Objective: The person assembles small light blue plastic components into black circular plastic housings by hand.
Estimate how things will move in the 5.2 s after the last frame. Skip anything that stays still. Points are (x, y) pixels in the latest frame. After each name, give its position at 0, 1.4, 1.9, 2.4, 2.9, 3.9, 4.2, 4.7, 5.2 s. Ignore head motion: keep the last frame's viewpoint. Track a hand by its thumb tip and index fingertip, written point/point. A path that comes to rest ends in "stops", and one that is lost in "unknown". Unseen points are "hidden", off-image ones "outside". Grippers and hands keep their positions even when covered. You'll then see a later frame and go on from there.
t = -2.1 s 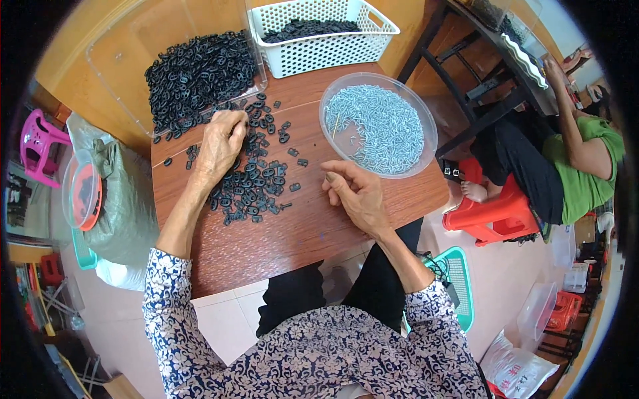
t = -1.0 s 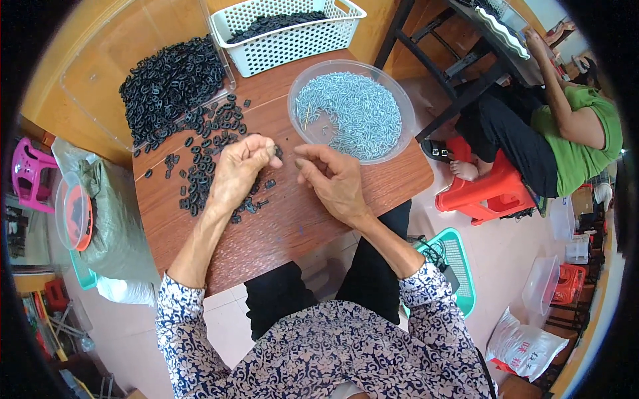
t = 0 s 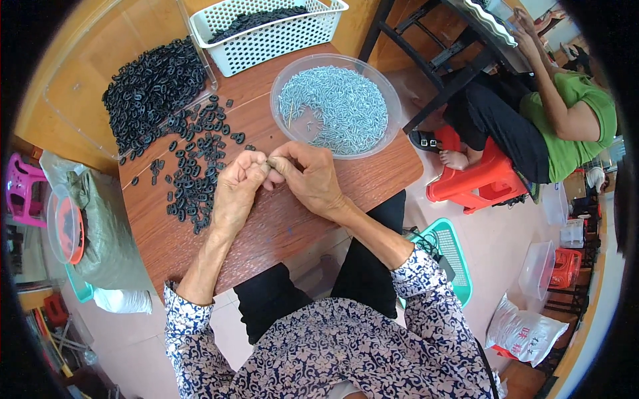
right hand: (275, 162)/(277, 165) (310, 111)/(313, 112) (302, 121)/(299, 119) (311, 111)/(307, 111) (301, 116)/(307, 117) (304, 115)/(306, 114) (300, 117)/(305, 115) (312, 116)/(304, 115) (307, 115)/(305, 114)

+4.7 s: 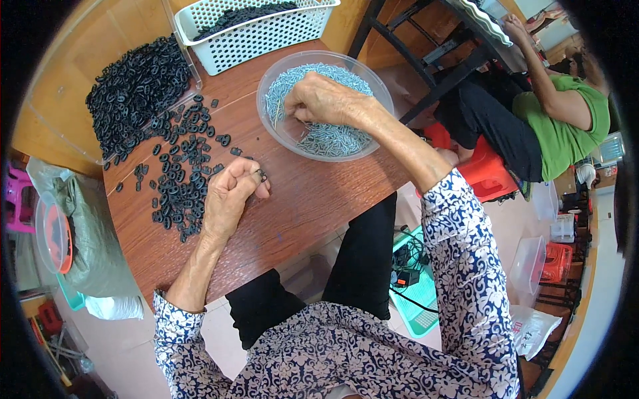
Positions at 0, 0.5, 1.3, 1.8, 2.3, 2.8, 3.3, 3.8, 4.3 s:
small black plastic insert: (262, 175) (262, 173) (270, 182) (274, 183) (277, 179) (273, 177) (272, 176) (276, 176) (279, 179)
left hand: (255, 175)/(261, 176) (253, 174)/(260, 175) (263, 183)/(268, 184) (267, 188)/(272, 189) (268, 184)/(274, 185) (268, 184)/(272, 185) (268, 183)/(271, 184) (212, 147)/(222, 146) (223, 151)/(227, 141)
right hand: (301, 115)/(293, 114) (297, 115)/(295, 113) (284, 177)/(282, 169) (280, 184)/(280, 173) (283, 179)/(280, 175) (278, 177)/(279, 181) (277, 177)/(277, 179) (280, 177)/(280, 176) (279, 183)/(279, 182)

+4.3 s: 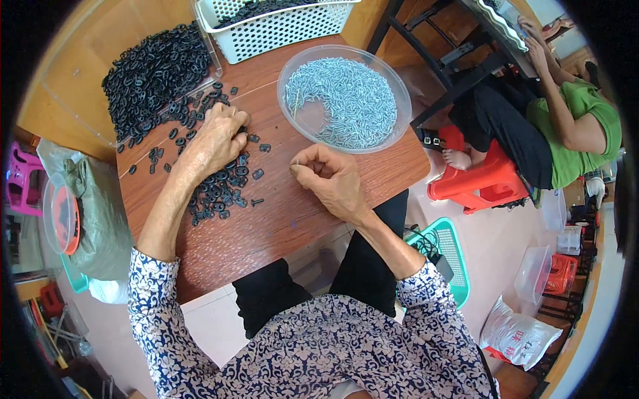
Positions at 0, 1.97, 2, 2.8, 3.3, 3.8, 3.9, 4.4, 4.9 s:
black oval plastic housing: (243, 130) (273, 159) (273, 159) (279, 164) (290, 150) (284, 150) (284, 149) (287, 150) (284, 154)
left hand: (240, 138)/(244, 129) (264, 156)/(272, 150) (264, 157)/(273, 151) (274, 159)/(281, 145) (283, 156)/(289, 154) (274, 150)/(284, 159) (275, 150)/(285, 159) (278, 153)/(287, 163) (277, 155)/(282, 167)
right hand: (294, 171)/(294, 170) (293, 160)/(286, 153) (293, 161)/(284, 154) (291, 171)/(282, 156) (295, 161)/(289, 143) (294, 163)/(289, 143) (294, 162)/(290, 143) (295, 163)/(291, 143) (287, 169)/(283, 147)

